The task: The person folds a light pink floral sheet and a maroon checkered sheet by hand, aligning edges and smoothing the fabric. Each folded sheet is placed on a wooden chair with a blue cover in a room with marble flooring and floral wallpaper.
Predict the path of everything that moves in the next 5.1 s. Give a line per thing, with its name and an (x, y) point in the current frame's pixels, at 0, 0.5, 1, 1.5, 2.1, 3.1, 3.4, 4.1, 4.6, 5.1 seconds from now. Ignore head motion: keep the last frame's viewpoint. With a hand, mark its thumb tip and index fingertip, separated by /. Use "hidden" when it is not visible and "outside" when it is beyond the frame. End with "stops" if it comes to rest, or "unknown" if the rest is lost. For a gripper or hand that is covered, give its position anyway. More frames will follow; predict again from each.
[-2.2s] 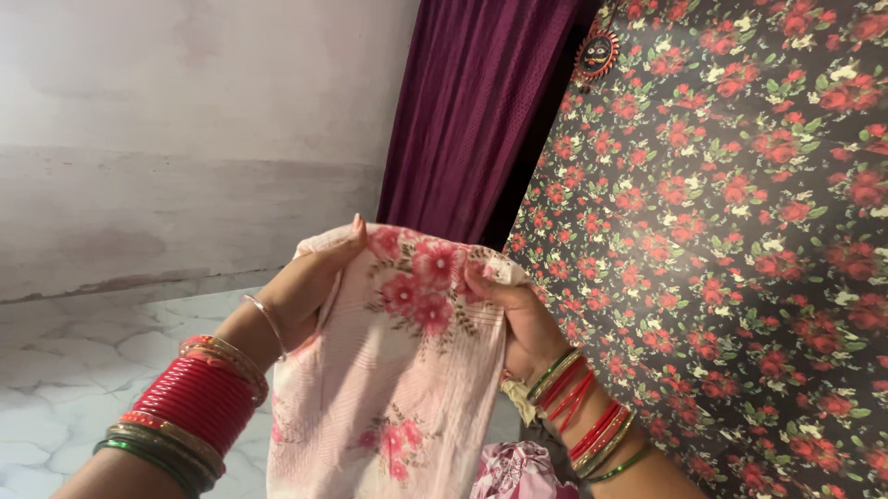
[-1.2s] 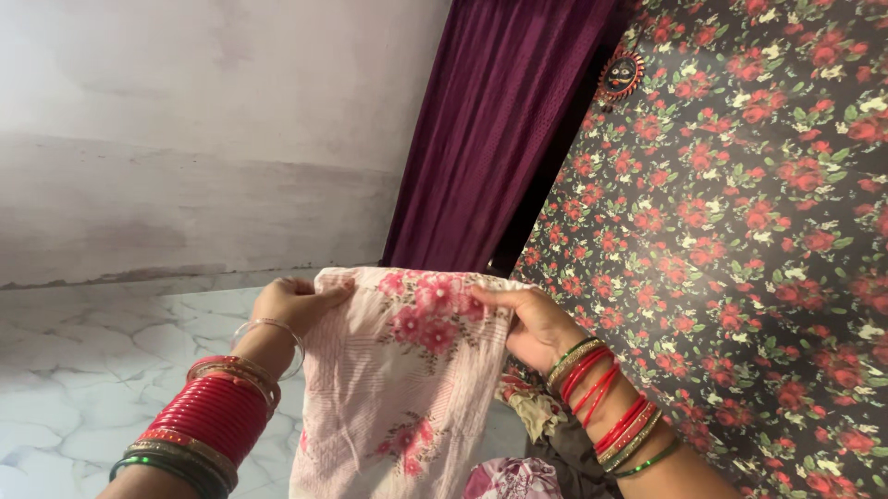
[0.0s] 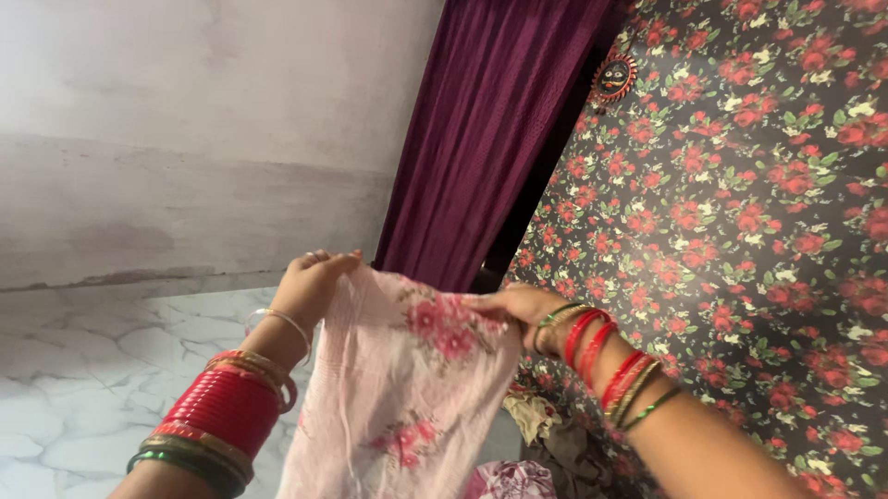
light pink floral sheet: (398, 385) (418, 411) (429, 392) (438, 386) (477, 348) (471, 388) (477, 393) (470, 370) (482, 352) (481, 340)
left hand: (353, 257)/(353, 269) (407, 329)/(413, 305) (402, 309)/(409, 274) (425, 300)/(422, 278) (453, 255)/(440, 244) (477, 423)/(469, 414) (469, 410)/(458, 402) (458, 382)/(438, 365) (475, 398)/(460, 365) (479, 363)/(477, 352)
right hand: (471, 305)/(468, 314) (503, 346)/(505, 353) (522, 304)/(504, 283) (529, 320)/(532, 310) (551, 266)/(546, 265) (564, 404)/(558, 405) (549, 392)/(545, 392) (494, 387)/(488, 360) (497, 398)/(484, 370) (495, 376)/(489, 352)

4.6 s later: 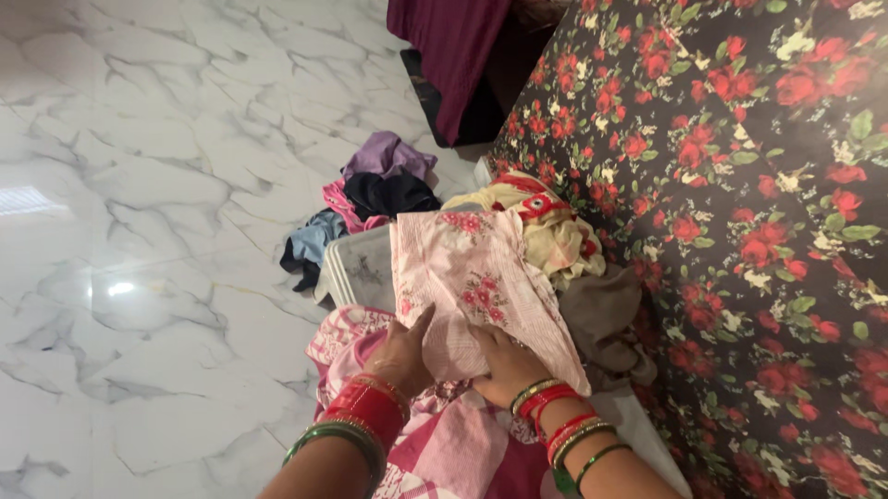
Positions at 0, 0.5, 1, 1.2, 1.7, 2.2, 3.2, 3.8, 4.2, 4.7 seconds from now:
light pink floral sheet: (475, 294) (463, 297) (381, 495) outside hidden hidden hidden hidden hidden hidden
left hand: (436, 378)/(430, 309) (440, 350)/(448, 320) (281, 337)/(252, 293) (88, 351)/(158, 355) unknown
right hand: (477, 382)/(471, 323) (473, 369)/(478, 313) (412, 385)/(403, 316) (323, 424)/(328, 357) unknown

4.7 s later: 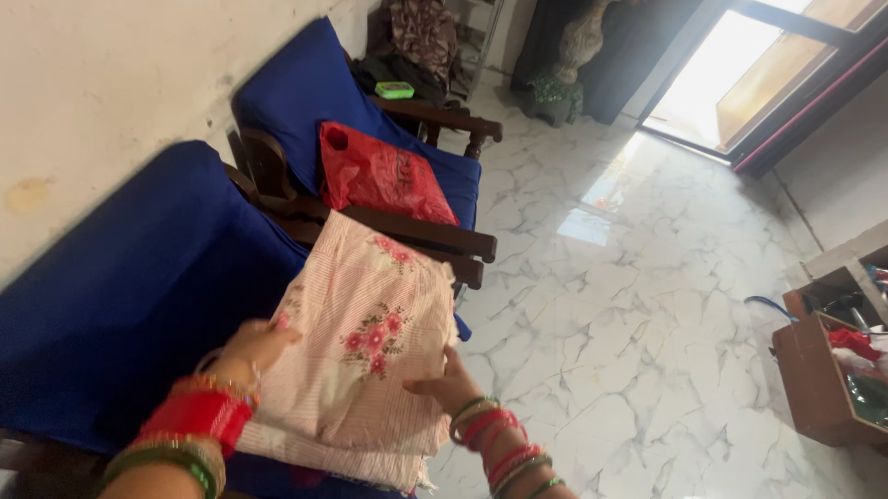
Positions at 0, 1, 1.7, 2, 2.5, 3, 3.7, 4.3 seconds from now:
light pink floral sheet: (364, 337) (366, 332) (366, 334) (356, 337) (315, 328) stops
left hand: (301, 323)/(286, 333) (302, 359)/(253, 348) (311, 322)/(275, 295) (345, 365)/(331, 292) (379, 397)/(350, 311) (383, 392)/(352, 309) (407, 357)/(388, 311) (567, 480)/(564, 426)
right hand: (408, 373)/(440, 341) (413, 390)/(439, 368) (442, 347)/(445, 321) (431, 353)/(459, 312) (354, 366)/(380, 310) (357, 361)/(383, 308) (403, 379)/(432, 330) outside/(603, 447)

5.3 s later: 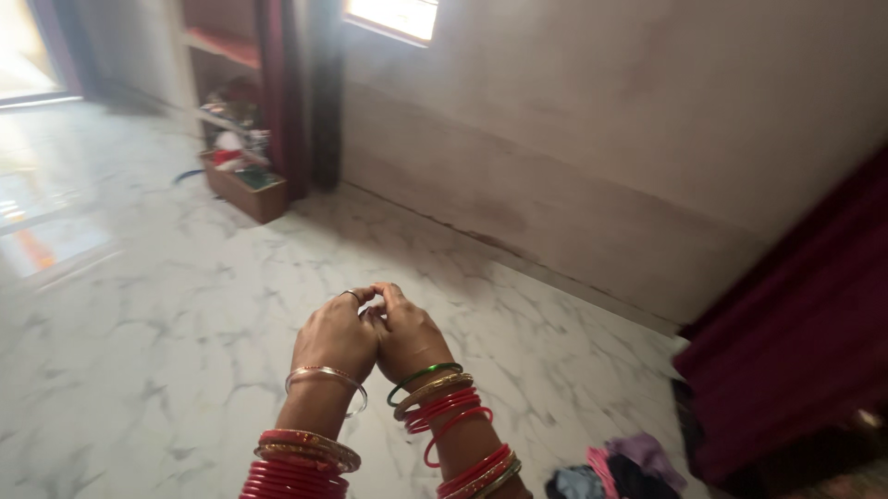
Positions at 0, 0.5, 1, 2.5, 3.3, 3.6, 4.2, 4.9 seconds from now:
left hand: (366, 311)/(369, 291) (421, 308)/(436, 293) (508, 376)/(519, 373) outside (608, 492)/(611, 486) (594, 453)/(593, 408) (527, 381)/(490, 397) (473, 364)/(480, 371)
right hand: (374, 313)/(373, 288) (429, 314)/(435, 291) (515, 394)/(537, 377) outside outside (623, 400)/(619, 395) (571, 362)/(585, 376) (710, 373)/(723, 371)

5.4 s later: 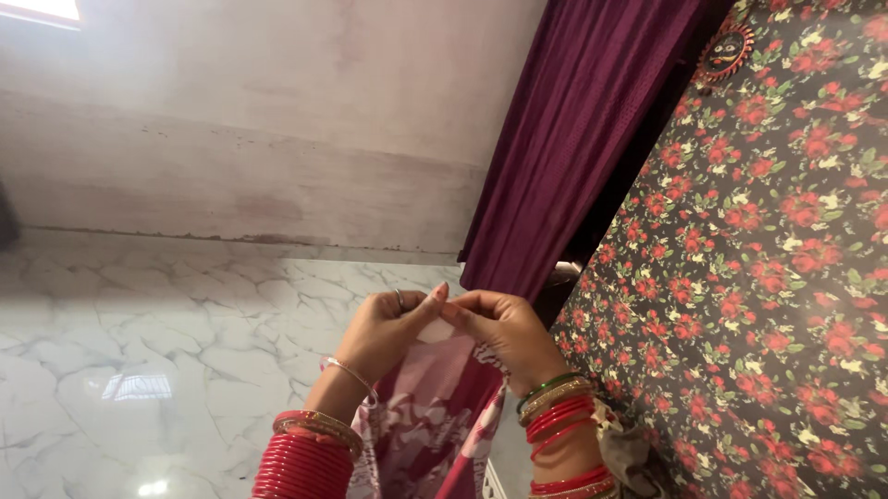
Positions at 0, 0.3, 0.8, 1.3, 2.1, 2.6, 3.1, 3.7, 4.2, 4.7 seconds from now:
maroon checkered sheet: (433, 409) (446, 391) (434, 391) (425, 393) (424, 368) (391, 387) (380, 390) (391, 364) (409, 367) (393, 348)
left hand: (444, 296)/(444, 320) (403, 329)/(394, 327) (398, 276)/(405, 277) (408, 313)/(389, 315) (261, 306)/(252, 315) (358, 265)/(398, 271) (372, 261)/(376, 281) (244, 244)/(255, 258) (423, 294)/(414, 301) (332, 237)/(337, 265)
right hand: (449, 302)/(443, 309) (536, 274)/(535, 277) (494, 276)/(498, 274) (482, 273)/(475, 275) (598, 252)/(597, 251) (383, 288)/(381, 284) (387, 298)/(394, 307) (527, 282)/(517, 286) (427, 264)/(420, 271) (462, 298)/(465, 310)

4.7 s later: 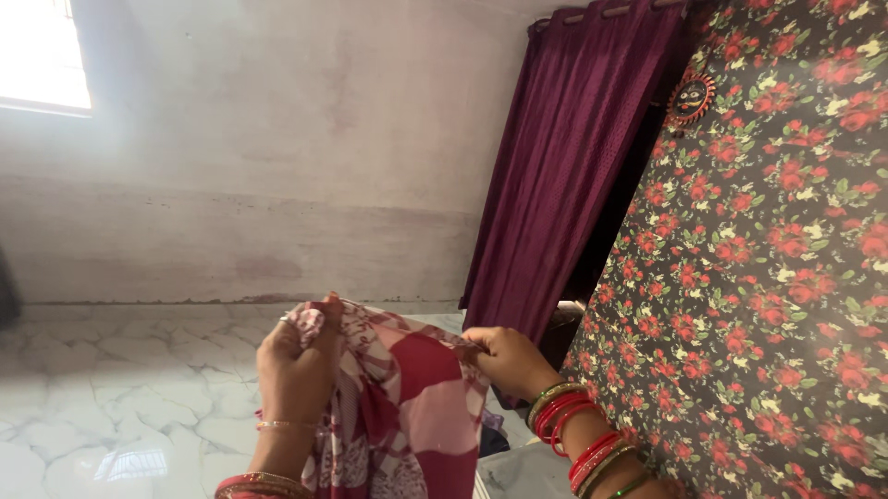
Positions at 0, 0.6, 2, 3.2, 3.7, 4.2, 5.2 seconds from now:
maroon checkered sheet: (395, 409) (407, 437) (463, 440) (400, 420) (417, 404) (432, 407) (445, 410)
left hand: (330, 303)/(336, 330) (383, 328)/(389, 355) (440, 380)/(432, 383) (432, 253)/(428, 236) (411, 344)/(403, 323) (395, 412)/(395, 398) (443, 367)/(440, 347)
right hand: (463, 352)/(467, 363) (394, 333)/(393, 329) (562, 285)/(540, 274) (430, 283)/(416, 278) (472, 243)/(464, 242) (499, 213)/(491, 209) (468, 236)/(462, 235)

